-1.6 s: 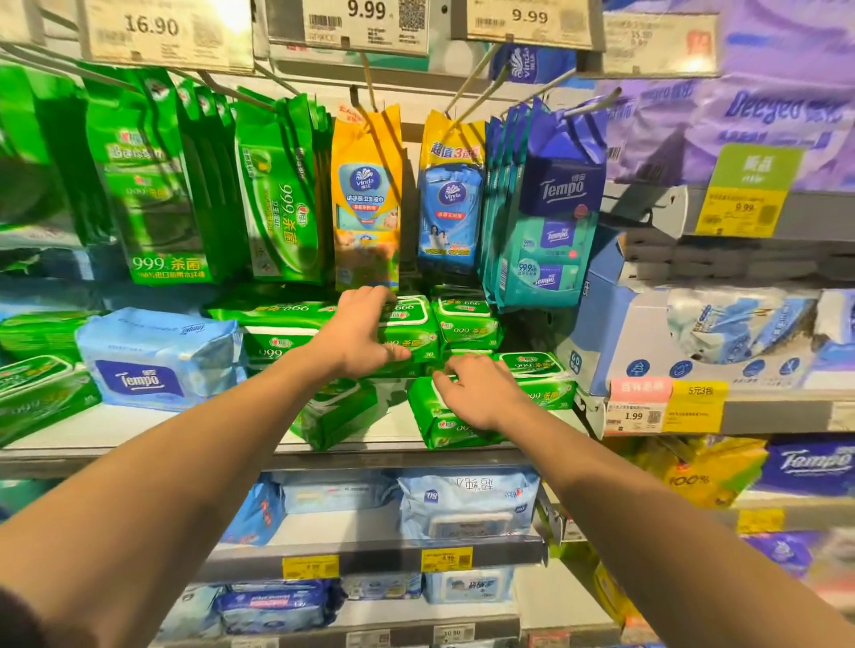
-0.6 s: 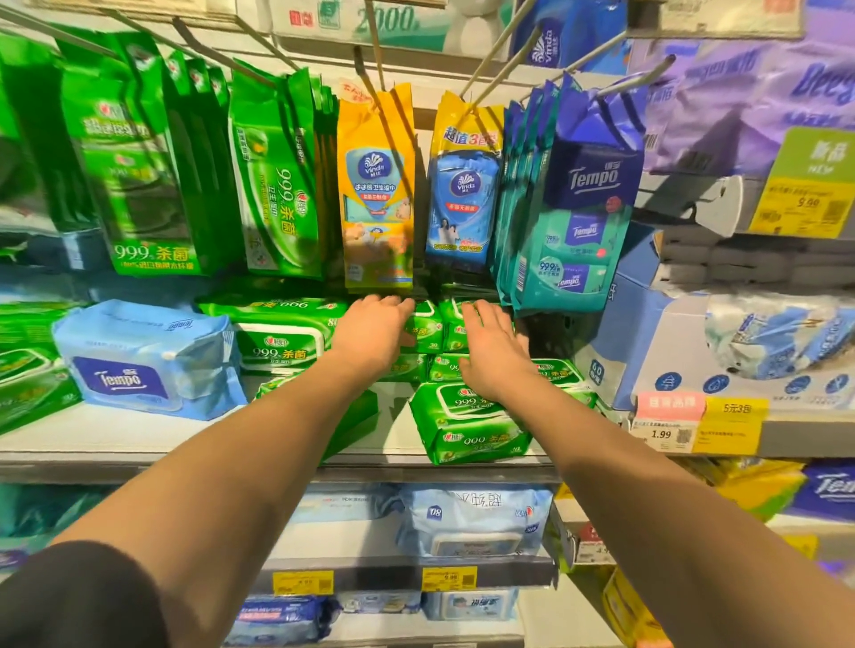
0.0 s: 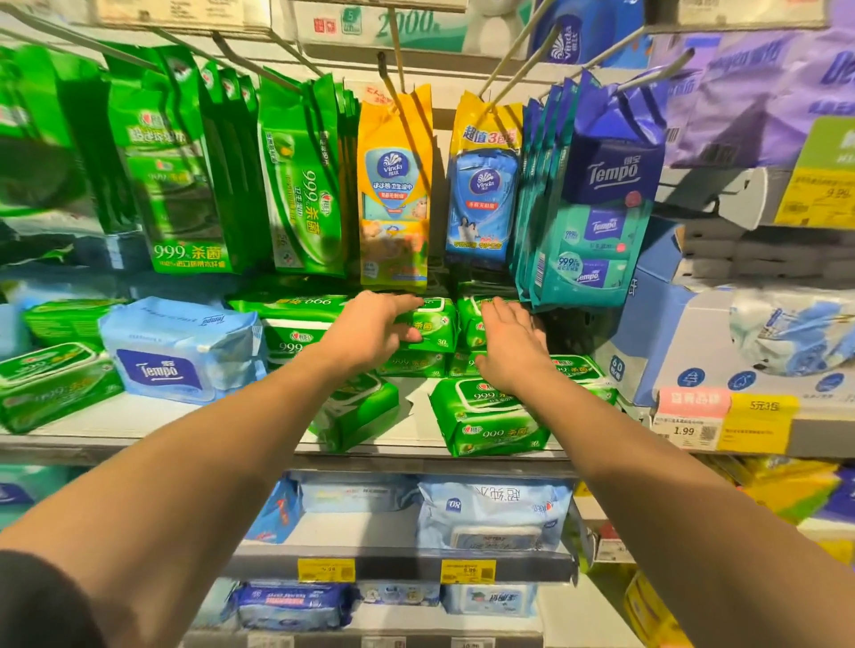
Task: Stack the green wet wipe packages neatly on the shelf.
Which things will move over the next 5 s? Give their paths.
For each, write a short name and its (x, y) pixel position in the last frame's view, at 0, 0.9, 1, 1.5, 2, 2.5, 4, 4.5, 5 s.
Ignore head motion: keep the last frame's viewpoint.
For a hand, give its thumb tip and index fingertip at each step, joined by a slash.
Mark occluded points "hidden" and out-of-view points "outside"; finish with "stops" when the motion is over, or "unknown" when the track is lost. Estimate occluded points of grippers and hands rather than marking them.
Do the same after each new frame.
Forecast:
green wet wipe pack: (423, 323) (410, 324) (405, 324) (414, 323) (415, 326) (421, 322) (417, 322) stops
green wet wipe pack: (488, 415) (488, 415) (488, 415) (488, 415) (488, 415) (488, 415) (488, 415) (494, 414) (462, 399)
green wet wipe pack: (578, 378) (578, 378) (578, 378) (578, 378) (578, 378) (568, 389) stops
left hand: (408, 331)/(418, 295) (388, 352)/(385, 291) (382, 343)/(384, 292) (397, 339)/(397, 300) (392, 335)/(393, 304) (395, 334)/(407, 307) (378, 337)/(391, 304) (513, 437)/(485, 351) (463, 431)/(459, 345)
right hand: (480, 357)/(486, 301) (450, 346)/(429, 290) (437, 348)/(424, 293) (425, 340)/(435, 289) (429, 345)/(443, 291) (522, 355)/(527, 305) (523, 353)/(536, 354) (542, 408)/(539, 363) (531, 404)/(539, 348)

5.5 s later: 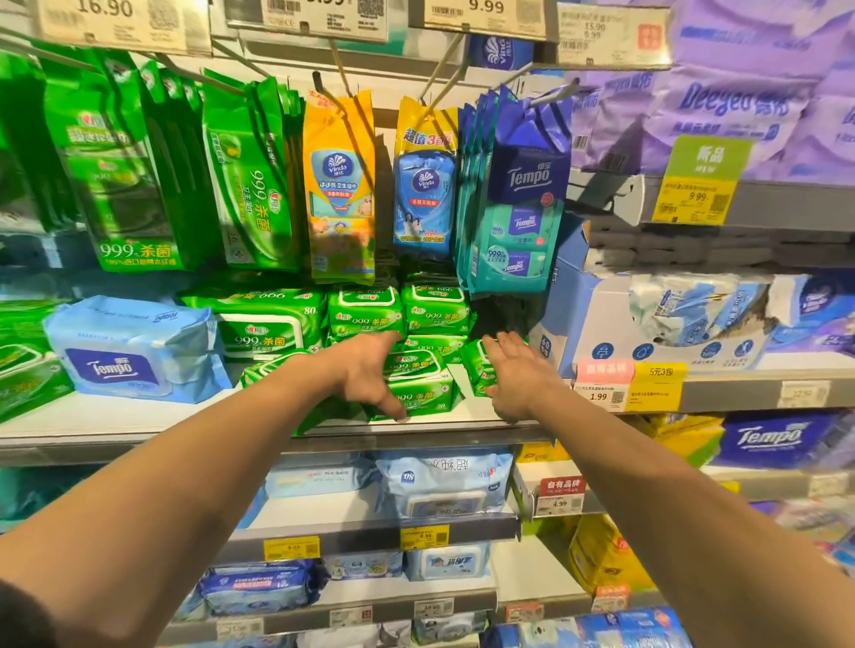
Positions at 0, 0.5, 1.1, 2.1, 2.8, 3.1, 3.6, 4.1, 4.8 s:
green wet wipe pack: (412, 382) (426, 377) (418, 384) (501, 337) (504, 340) (505, 337) (515, 335) stops
green wet wipe pack: (287, 385) (287, 385) (285, 397) (403, 368) (436, 365) (426, 371) stops
green wet wipe pack: (23, 378) (23, 378) (23, 378) (23, 378) (23, 378) (23, 378) (23, 378) (18, 383) (78, 373)
left hand: (411, 416)/(401, 329) (415, 416)/(409, 324) (269, 431)/(329, 351) (421, 393)/(402, 333) (449, 391)/(413, 334) (394, 389)/(370, 339) (181, 369)/(173, 320) outside (2, 393)/outside
right hand: (490, 387)/(487, 329) (411, 410)/(413, 335) (418, 409)/(404, 342) (504, 362)/(495, 326) (501, 365)/(494, 329) (499, 371)/(492, 330) (383, 388)/(413, 307) outside/(22, 291) (16, 333)/(38, 296)

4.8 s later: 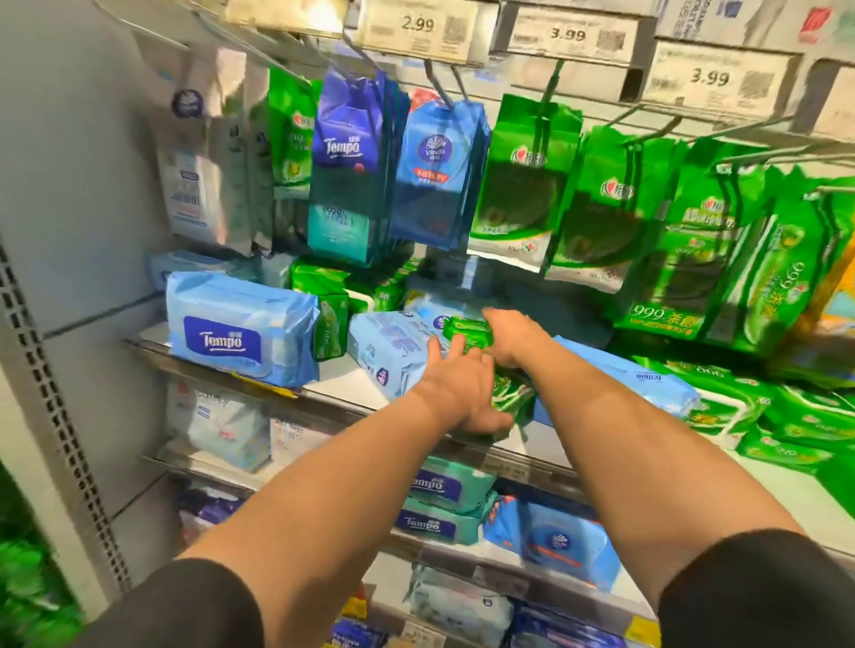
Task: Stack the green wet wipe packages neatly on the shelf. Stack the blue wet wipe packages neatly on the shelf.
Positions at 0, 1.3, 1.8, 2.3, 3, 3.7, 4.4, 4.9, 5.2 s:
green wet wipe pack: (501, 394) (691, 452) (847, 491) (821, 478) (811, 478) stops
green wet wipe pack: (474, 335) (758, 374) outside outside outside outside outside stops
left hand: (513, 412)/(482, 356) (724, 494)/(700, 421) outside (853, 498)/(839, 446) (850, 504)/(826, 451) (845, 503)/(813, 454) (752, 449)/(714, 380) (496, 378)/(457, 289) (366, 346)/(319, 262)
right hand: (482, 350)/(486, 320) (779, 425)/(772, 330) outside outside outside outside (775, 453)/(790, 377) (518, 389)/(541, 292) (378, 350)/(395, 259)

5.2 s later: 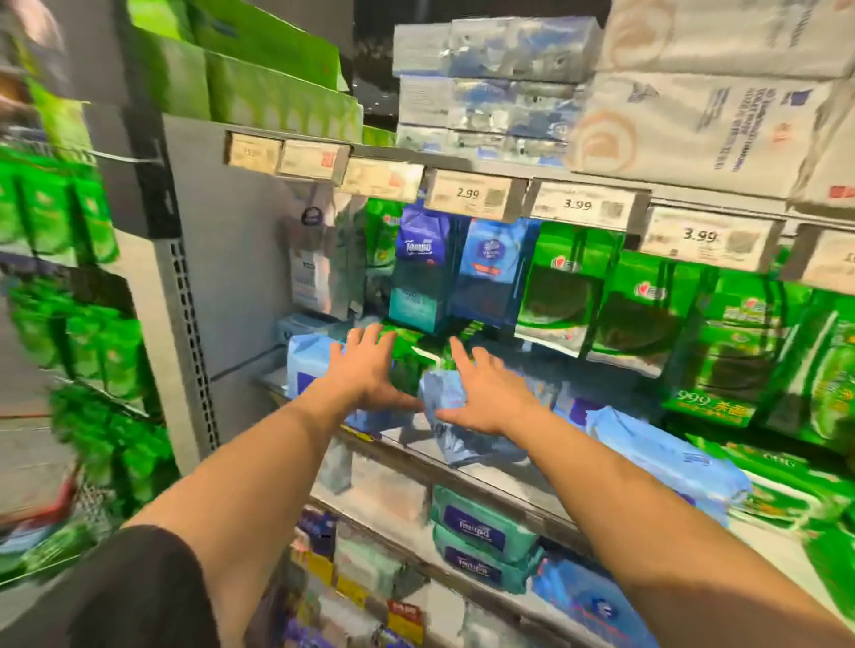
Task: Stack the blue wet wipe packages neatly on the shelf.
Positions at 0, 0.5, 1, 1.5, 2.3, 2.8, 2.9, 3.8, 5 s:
green wet wipe pack: (406, 361) (393, 346) (393, 359) (455, 393) outside outside outside outside outside
blue Tempo wet wipe pack: (664, 468) (664, 468) (664, 468) (664, 468) (664, 468) (664, 468) (664, 468) (664, 468) (584, 448)
left hand: (425, 409)/(395, 335) (371, 367)/(360, 298) (356, 366)/(360, 301) (442, 452)/(443, 362) (778, 613)/(726, 444) (787, 585)/(729, 437) (786, 590)/(726, 441) (740, 582)/(651, 438) (515, 452)/(480, 359)
right hand: (435, 412)/(454, 336) (401, 378)/(373, 333) (384, 376)/(389, 335) (461, 418)/(458, 362) outside outside outside outside (573, 474)/(579, 406)

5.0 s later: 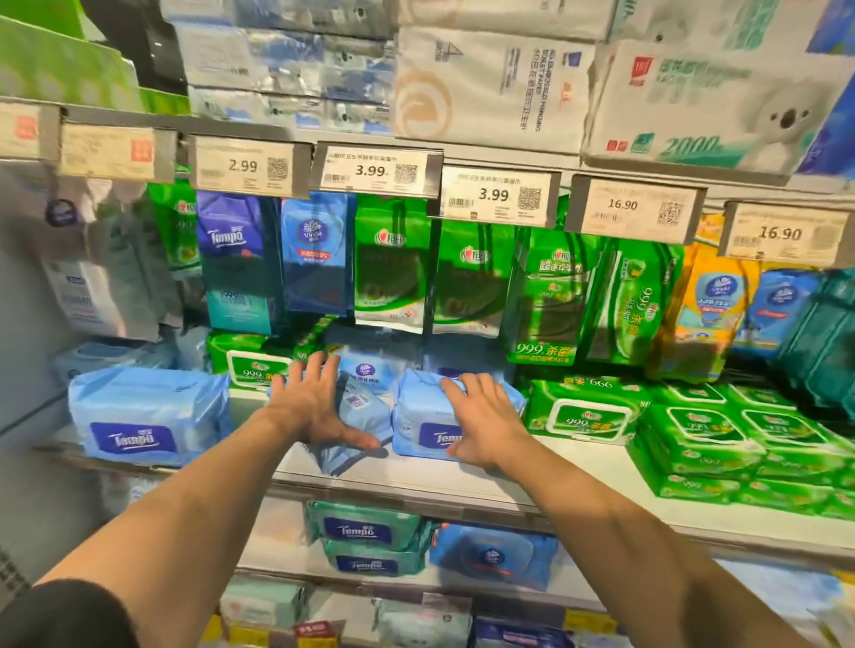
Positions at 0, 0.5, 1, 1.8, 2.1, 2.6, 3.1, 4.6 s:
blue Tempo wet wipe pack: (452, 417) (468, 400) (477, 394) stops
blue Tempo wet wipe pack: (150, 417) (150, 417) (150, 417) (150, 417) (150, 417) (150, 417) (161, 414) (249, 412)
light blue Vinda wet wipe pack: (350, 422) (346, 421) (348, 415) (326, 421) (352, 403) (352, 396) (363, 384) (362, 384)
left hand: (383, 444)/(336, 351) (380, 435)/(339, 358) (338, 395)/(303, 340) (259, 406)/(260, 359) (276, 397)/(284, 351) (244, 397)/(238, 344) (223, 404)/(210, 351) (269, 457)/(278, 366)
right hand: (447, 445)/(443, 377) (461, 418)/(459, 357) (376, 425)/(375, 360) (326, 437)/(339, 407) (371, 386)/(363, 368) (341, 423)/(352, 357) (366, 401)/(357, 348) (401, 404)/(407, 343)

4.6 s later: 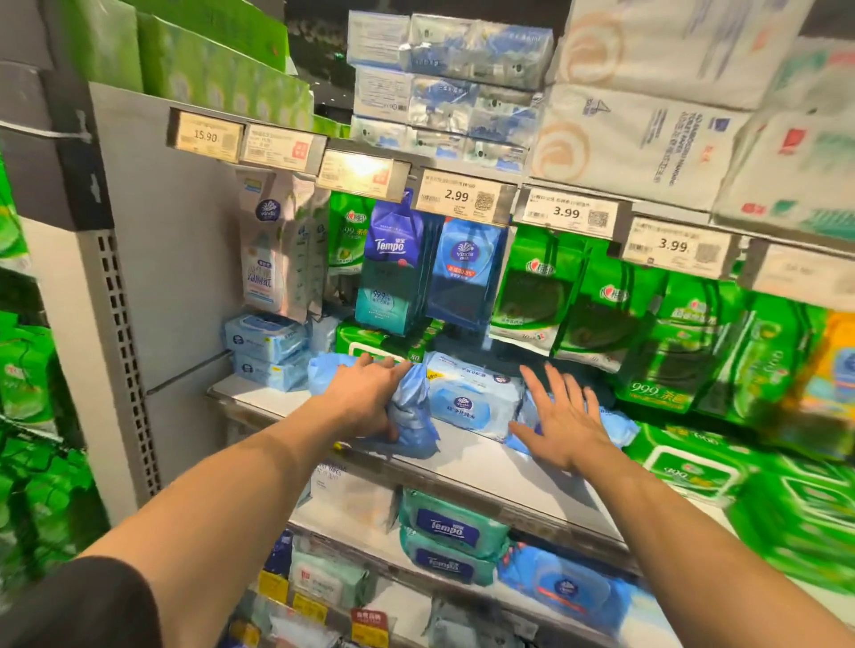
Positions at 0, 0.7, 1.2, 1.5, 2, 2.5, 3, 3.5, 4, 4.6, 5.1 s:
blue Tempo wet wipe pack: (374, 398) (569, 456) (580, 465) (580, 466) (576, 469) (581, 471) (578, 471) (562, 466) (571, 470) (574, 470) (568, 467)
left hand: (394, 441)/(409, 363) (591, 509)/(607, 429) (633, 525)/(620, 424) (629, 510)/(609, 408) (627, 510)/(594, 410) (580, 485)/(567, 397) (575, 484)/(564, 413) (563, 483)/(538, 422) (572, 484)/(558, 415) (583, 467)/(539, 401) (504, 409)/(489, 365)
right hand: (512, 418)/(525, 364) (651, 449)/(633, 392) (647, 450)/(667, 410) (614, 434)/(632, 404) (605, 475)/(611, 432) (618, 461)/(635, 423) (721, 464)/(725, 468) (716, 477)/(721, 476) (696, 469)/(707, 462) (699, 479)/(709, 464) (711, 469)/(714, 458)

